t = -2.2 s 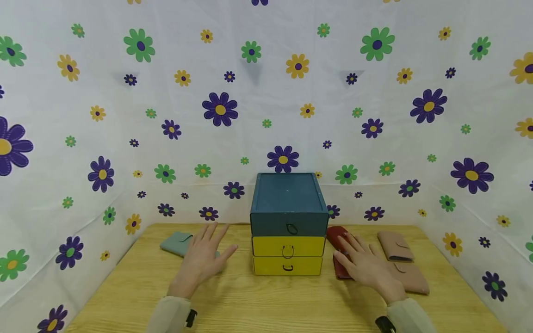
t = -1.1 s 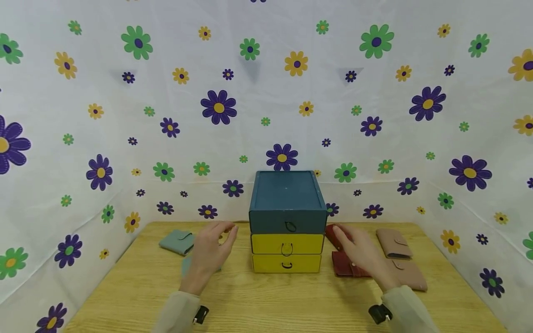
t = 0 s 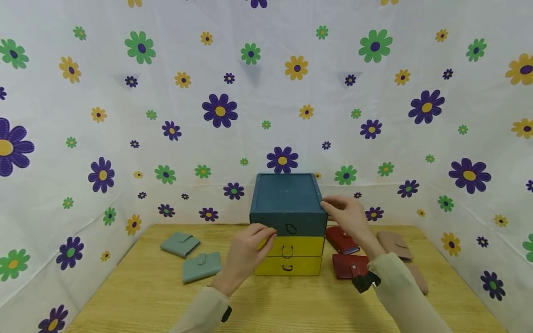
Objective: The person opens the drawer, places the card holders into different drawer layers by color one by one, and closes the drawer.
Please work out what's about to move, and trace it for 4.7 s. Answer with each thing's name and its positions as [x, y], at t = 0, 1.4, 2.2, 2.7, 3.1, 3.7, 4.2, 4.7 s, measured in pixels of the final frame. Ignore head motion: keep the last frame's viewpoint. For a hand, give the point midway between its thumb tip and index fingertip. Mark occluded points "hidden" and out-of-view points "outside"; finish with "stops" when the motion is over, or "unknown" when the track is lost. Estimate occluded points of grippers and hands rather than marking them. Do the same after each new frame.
teal blue drawer: [289, 224] [289, 223] [289, 229] [290, 234] [290, 238] [292, 241] [292, 248] [292, 250]
left hand: [267, 232] [284, 238] [285, 244] [285, 250] [286, 256] [286, 263] [287, 270] [286, 272]

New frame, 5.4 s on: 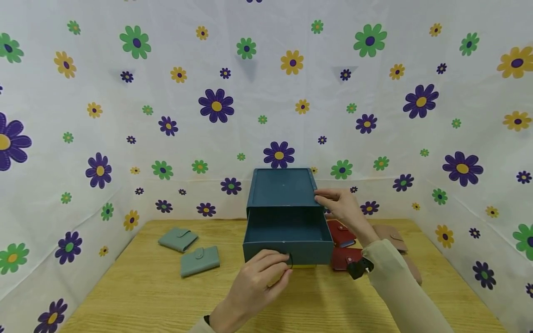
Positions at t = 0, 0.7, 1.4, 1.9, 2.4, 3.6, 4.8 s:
left hand: [282, 265] [282, 265] [268, 255] [243, 246] [223, 243] [198, 243] [191, 257]

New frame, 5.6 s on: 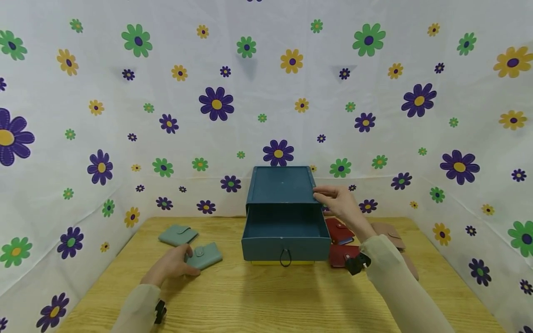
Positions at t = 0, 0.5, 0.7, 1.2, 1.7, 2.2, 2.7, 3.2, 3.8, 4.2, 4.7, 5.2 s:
mint green card holder: [203, 257] [205, 258] [206, 257] [206, 256] [205, 247] [207, 232] [207, 219] [212, 209] [225, 204] [245, 209] [261, 220] [267, 223]
left hand: [193, 258] [195, 258] [195, 257] [196, 256] [196, 246] [198, 232] [197, 221] [200, 213] [210, 209] [227, 213] [244, 217] [257, 217]

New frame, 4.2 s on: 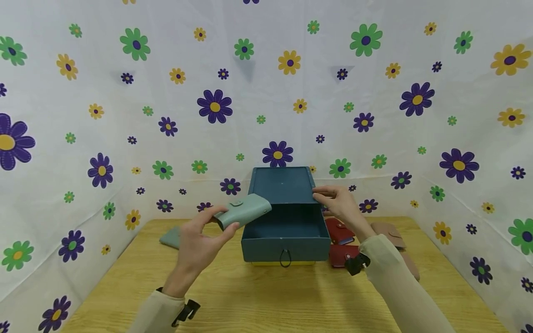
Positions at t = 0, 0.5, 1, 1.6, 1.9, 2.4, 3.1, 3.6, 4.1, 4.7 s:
mint green card holder: [244, 211] [260, 221] [267, 224] [265, 225] [268, 228] stops
left hand: [226, 215] [244, 218] [256, 218] [261, 218] [262, 221] [263, 220] [258, 217] [248, 215] [237, 215] [222, 219]

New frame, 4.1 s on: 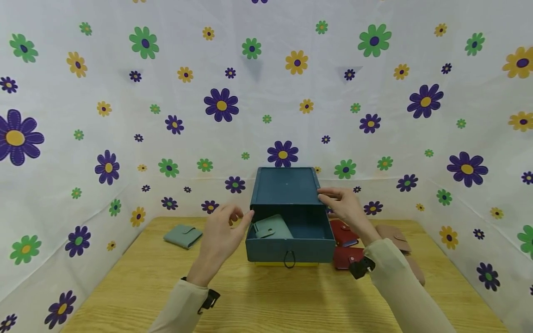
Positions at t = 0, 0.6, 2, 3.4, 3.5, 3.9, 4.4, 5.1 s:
mint green card holder: [183, 236] [183, 236] [183, 236] [186, 235] [187, 235] [187, 234] [192, 240] [199, 240]
left hand: [242, 214] [226, 217] [203, 226] [183, 237] [184, 237] [188, 238] [186, 245] [191, 245]

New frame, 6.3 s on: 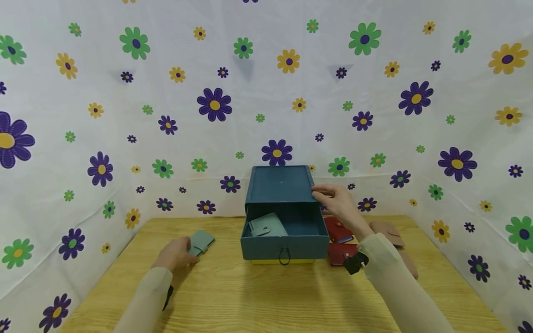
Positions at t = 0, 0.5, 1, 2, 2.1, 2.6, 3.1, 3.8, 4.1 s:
mint green card holder: [200, 243] [200, 243] [198, 241] [199, 226] [201, 225] [207, 215] [212, 208] [224, 203] [234, 203]
left hand: [190, 250] [191, 248] [191, 242] [191, 230] [192, 228] [197, 221] [202, 215] [212, 210] [219, 212]

